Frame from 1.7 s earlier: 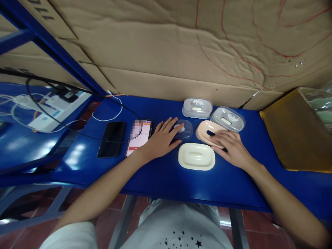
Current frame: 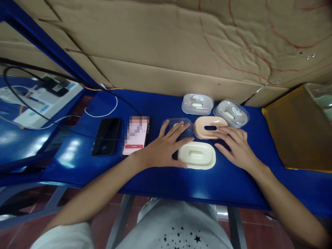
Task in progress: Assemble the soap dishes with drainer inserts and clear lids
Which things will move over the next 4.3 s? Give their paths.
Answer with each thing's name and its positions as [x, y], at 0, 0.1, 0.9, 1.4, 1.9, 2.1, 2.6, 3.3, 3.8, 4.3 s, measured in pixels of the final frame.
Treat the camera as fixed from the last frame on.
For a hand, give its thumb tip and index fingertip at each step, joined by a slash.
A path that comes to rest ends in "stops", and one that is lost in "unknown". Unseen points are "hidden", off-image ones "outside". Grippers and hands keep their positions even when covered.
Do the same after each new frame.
peach drainer insert: [211, 128] [211, 128] [198, 149] [198, 149] [198, 148] [198, 148] [198, 144] [198, 142] [198, 141] [181, 128]
clear lid with sticker: [177, 128] [177, 128] [177, 128] [177, 128] [178, 126] [177, 125] [197, 142] [199, 141] [199, 140] [180, 127]
cream soap dish base: [197, 155] [197, 156] [198, 152] [198, 151] [198, 150] [197, 149] [197, 146] [197, 144] [197, 144] hidden
left hand: [187, 166]/[192, 139] [187, 169]/[193, 142] [188, 169]/[198, 143] [189, 165]/[198, 145] [173, 139]/[177, 120] [177, 136]/[176, 116] [199, 159]/[194, 135] [197, 157]/[196, 134] [195, 155]/[198, 133] [174, 142]/[179, 123]
right hand: [218, 144]/[214, 134] [219, 142]/[214, 132] [210, 162]/[204, 161] [207, 161]/[199, 160] [212, 161]/[211, 136] [208, 159]/[206, 136] [209, 155]/[212, 130] [211, 151]/[211, 128] [211, 151]/[214, 131] [212, 137]/[209, 118]

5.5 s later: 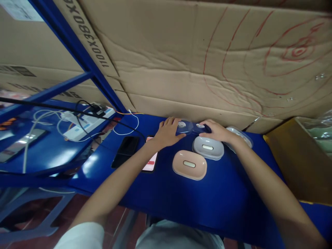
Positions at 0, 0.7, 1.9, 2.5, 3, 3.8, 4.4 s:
peach drainer insert: [189, 165] [189, 165] [194, 172] [190, 171] [193, 175] [176, 141] [175, 141]
gray drainer insert: [208, 147] [208, 147] [208, 147] [222, 165] [227, 172] [208, 146] [211, 149]
gray drainer insert: [241, 138] [241, 138] [241, 138] [241, 138] [241, 138] [241, 138] [248, 158]
clear lid with sticker: [182, 126] [177, 125] [174, 125] stops
clear lid with sticker: [241, 136] hidden [225, 135] stops
cream soap dish base: [189, 165] [189, 165] [192, 174] [189, 172] [194, 181] [189, 180] [189, 180]
cream soap dish base: [207, 148] [207, 148] [207, 148] [221, 166] [225, 179] [225, 176] [225, 176]
left hand: [183, 135]/[180, 122] [178, 132]/[178, 122] [202, 183]/[209, 163] [184, 185]/[192, 174] [191, 191]/[197, 178] [177, 149]/[178, 141] [192, 166]/[196, 161]

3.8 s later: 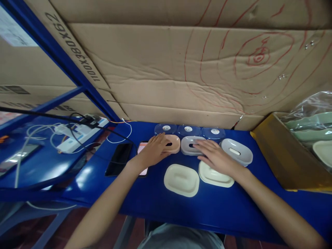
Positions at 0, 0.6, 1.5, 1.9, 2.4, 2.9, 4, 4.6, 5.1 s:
peach drainer insert: [168, 144] [166, 144] [165, 144] [169, 145] [172, 146] [172, 146] [172, 146] [172, 146] [172, 171]
gray drainer insert: [193, 145] [202, 147] stops
gray drainer insert: [236, 152] [235, 154] [224, 147] [231, 148] [233, 150] stops
cream soap dish base: [182, 180] [182, 180] [182, 180] [182, 180] [184, 179] [181, 181] [173, 173] [171, 176] [171, 176]
cream soap dish base: [235, 153] [235, 153] [235, 153] [235, 153] [242, 164] [259, 178] [252, 179] [254, 182] [254, 182]
left hand: [170, 152]/[171, 144] [183, 166]/[187, 161] [181, 141]/[177, 130] [192, 141]/[188, 133] [184, 190]/[189, 171] [177, 194]/[183, 177] [173, 184]/[175, 167] [173, 157]/[175, 141] [168, 185]/[176, 165]
right hand: [200, 156]/[194, 147] [236, 162]/[232, 153] [226, 156]/[220, 151] [232, 157]/[225, 151] [242, 175]/[232, 162] [273, 197]/[254, 182] [242, 191]/[234, 178] [192, 186]/[185, 178] [194, 186]/[187, 173]

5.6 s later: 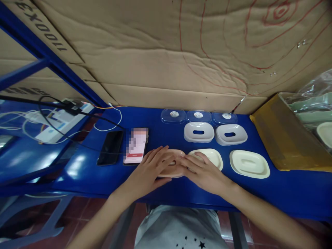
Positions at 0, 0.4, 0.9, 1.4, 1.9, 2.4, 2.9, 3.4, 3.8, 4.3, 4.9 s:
peach drainer insert: [171, 163] [170, 162] [175, 154] [176, 156] [177, 154] [177, 155] [178, 155] [178, 154] [177, 152] [162, 119] [162, 119]
clear lid with sticker: [173, 116] [173, 116] [173, 121] [176, 155] [177, 152] [177, 153] [178, 153] [178, 153] [177, 151] [162, 117] [162, 117]
cream soap dish base: [171, 167] [170, 163] [175, 156] hidden hidden hidden hidden hidden hidden [163, 120] [163, 120]
cream soap dish base: [208, 159] [208, 159] [208, 159] [208, 159] [208, 159] [208, 159] [208, 159] [208, 159] [208, 159] [210, 160] [191, 152]
left hand: [168, 175]/[176, 156] [173, 160]/[178, 141] [176, 129]/[175, 112] [174, 170]/[183, 147] [175, 167]/[183, 143] [178, 170]/[182, 144] [178, 165]/[183, 144] [181, 166]/[184, 146] [180, 162]/[183, 142] [192, 148]/[195, 136] [187, 166]/[190, 148]
right hand: [187, 172]/[179, 168] [183, 182]/[176, 169] [189, 173]/[181, 161] [191, 166]/[185, 152] [190, 165]/[181, 152] [191, 162]/[181, 150] [192, 162]/[180, 151] [193, 162]/[182, 151] [193, 161]/[184, 148] [209, 146]/[203, 138] [206, 146]/[202, 138]

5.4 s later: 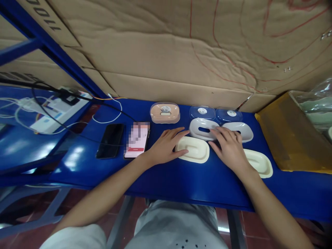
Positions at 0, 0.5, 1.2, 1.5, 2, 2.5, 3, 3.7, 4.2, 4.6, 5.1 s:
gray drainer insert: [204, 129] [199, 129] [191, 147] [193, 145] [196, 143] [197, 142] [190, 144] [182, 146] [187, 149] [188, 144] [189, 144]
clear lid with sticker: [202, 113] [202, 113] [202, 113] [202, 113] [202, 113] [202, 113] [202, 113] [204, 130] [202, 133] [190, 142] [190, 142]
cream soap dish base: [192, 149] [191, 151] [191, 153] [193, 146] [195, 143] [197, 142] [189, 144] [181, 146] [188, 150] [188, 146] [189, 145]
left hand: [187, 151]/[189, 133] [189, 146]/[190, 125] [180, 159]/[188, 133] [182, 156]/[188, 134] [184, 151]/[190, 135] [184, 151]/[190, 135] [185, 158]/[189, 134] [175, 161]/[182, 133] [177, 160]/[181, 131] [181, 156]/[183, 127] [180, 154]/[186, 129]
right hand: [211, 141]/[210, 131] [211, 141]/[211, 126] [203, 162]/[196, 145] [202, 161]/[196, 144] [203, 157]/[200, 141] [205, 156]/[203, 138] [204, 145]/[201, 129] [204, 139]/[206, 127] [203, 140]/[205, 129] [193, 155]/[191, 139] [193, 154]/[185, 140]

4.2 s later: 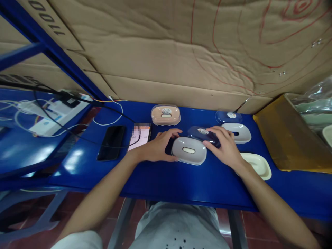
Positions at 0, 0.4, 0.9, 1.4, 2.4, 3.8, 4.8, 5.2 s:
gray drainer insert: [189, 150] [190, 146] [190, 145] [193, 137] [194, 119] stops
gray drainer insert: [237, 133] [237, 133] [237, 133] [237, 133] [237, 133] [195, 145] stops
clear lid with sticker: [203, 134] [190, 143] [190, 143] [193, 135] [194, 117] stops
clear lid with sticker: [229, 117] [229, 117] [229, 117] [229, 117] [229, 117] [229, 117] [229, 130] [215, 140]
cream soap dish base: [189, 151] [189, 147] [190, 146] [191, 137] [194, 120] stops
cream soap dish base: [255, 166] [255, 166] [255, 166] [255, 166] [210, 158] [194, 147] stops
left hand: [179, 161]/[182, 132] [182, 157]/[185, 128] [181, 155]/[187, 131] [183, 150]/[187, 127] [193, 176]/[203, 152] [189, 161]/[195, 134] [187, 160]/[194, 135] [189, 160]/[193, 133]
right hand: [204, 141]/[206, 131] [195, 156]/[192, 140] [194, 155]/[187, 141] [197, 146]/[192, 133] [213, 162]/[213, 143] [204, 159]/[198, 142] [226, 138]/[231, 122] [216, 152]/[214, 133]

